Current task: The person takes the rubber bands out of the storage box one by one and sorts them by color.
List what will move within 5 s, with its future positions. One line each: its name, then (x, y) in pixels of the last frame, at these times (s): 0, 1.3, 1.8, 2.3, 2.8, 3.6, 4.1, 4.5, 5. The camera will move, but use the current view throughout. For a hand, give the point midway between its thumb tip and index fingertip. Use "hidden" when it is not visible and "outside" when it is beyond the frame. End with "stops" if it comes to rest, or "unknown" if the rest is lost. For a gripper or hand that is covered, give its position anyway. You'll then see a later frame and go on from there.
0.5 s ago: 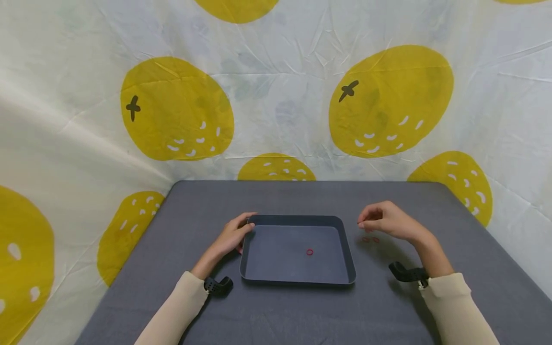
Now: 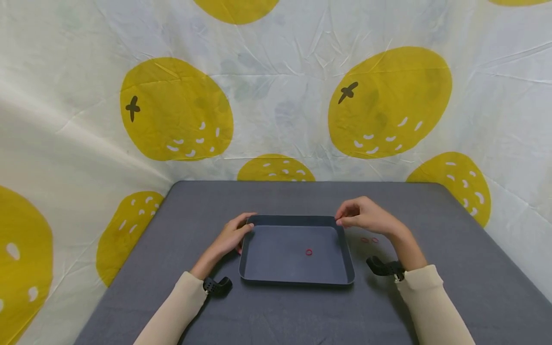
red rubber band: (309, 252) (309, 252) (309, 251) (310, 252) (309, 250) (308, 245) (307, 241) (308, 238) (312, 235)
right hand: (343, 224) (311, 241) (315, 249) (316, 252) (316, 249) (314, 246) (313, 241) (315, 239) (319, 237)

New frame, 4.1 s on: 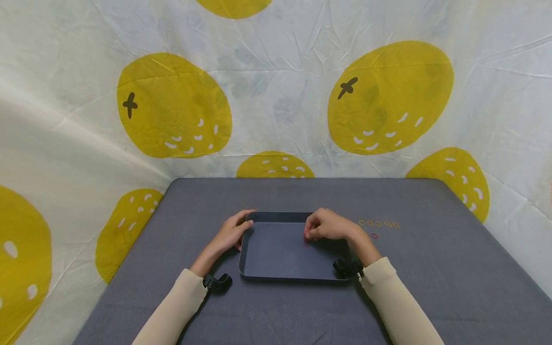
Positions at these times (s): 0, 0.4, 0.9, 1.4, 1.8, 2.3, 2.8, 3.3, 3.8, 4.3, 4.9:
red rubber band: (306, 239) (308, 236) (312, 232) (326, 228) (347, 230) (367, 232) (381, 234) (385, 236) stops
right hand: (313, 238) (315, 236) (319, 234) (333, 230) (353, 231) (375, 232) (390, 233) (394, 238) stops

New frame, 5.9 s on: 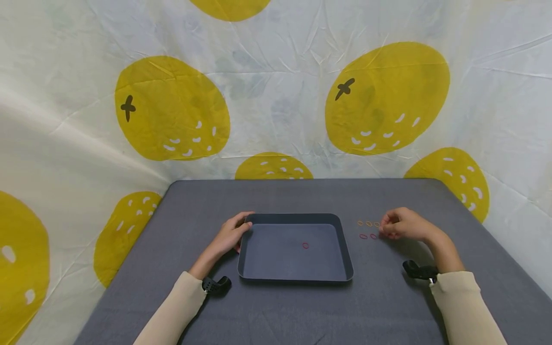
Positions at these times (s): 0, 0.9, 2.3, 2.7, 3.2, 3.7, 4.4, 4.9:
right hand: (389, 233) (385, 232) (379, 236) (380, 235) (379, 230) (371, 227) (322, 221) (308, 227)

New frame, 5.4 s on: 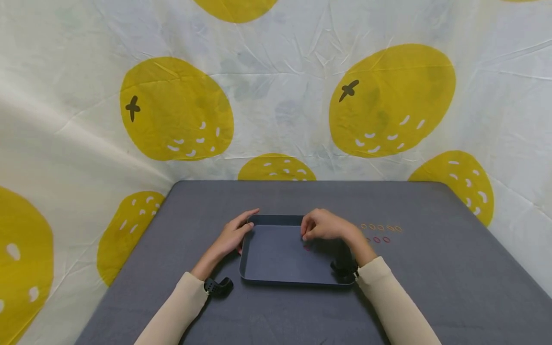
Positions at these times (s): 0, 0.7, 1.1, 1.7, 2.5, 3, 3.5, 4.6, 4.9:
red rubber band: (308, 247) (308, 248) (308, 248) (311, 242) (314, 239) (316, 238) (316, 238) (312, 242) (312, 242)
right hand: (309, 240) (314, 248) (314, 248) (317, 242) (321, 239) (322, 238) (322, 239) (320, 241) (319, 242)

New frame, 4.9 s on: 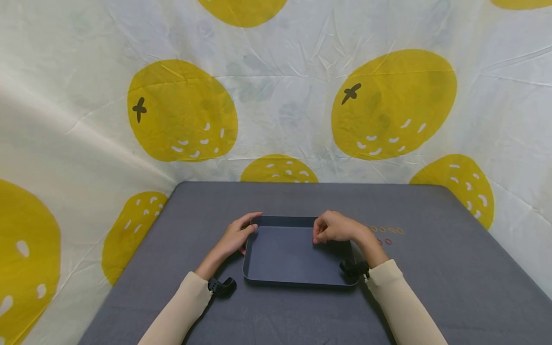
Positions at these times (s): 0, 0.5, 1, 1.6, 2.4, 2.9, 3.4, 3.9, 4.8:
red rubber band: (315, 242) (313, 243) (314, 242) (314, 242) (314, 242) (313, 240) (317, 235) (320, 231) (355, 230)
right hand: (321, 243) (320, 243) (320, 243) (320, 243) (319, 242) (320, 240) (323, 236) (328, 232) (364, 232)

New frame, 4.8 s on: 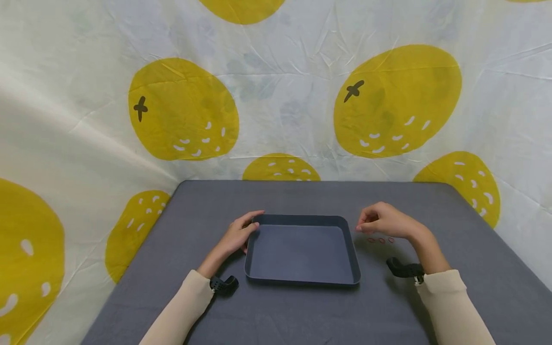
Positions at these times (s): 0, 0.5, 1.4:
red rubber band: (357, 230) (386, 232) (402, 240)
right hand: (366, 232) (395, 234) (410, 241)

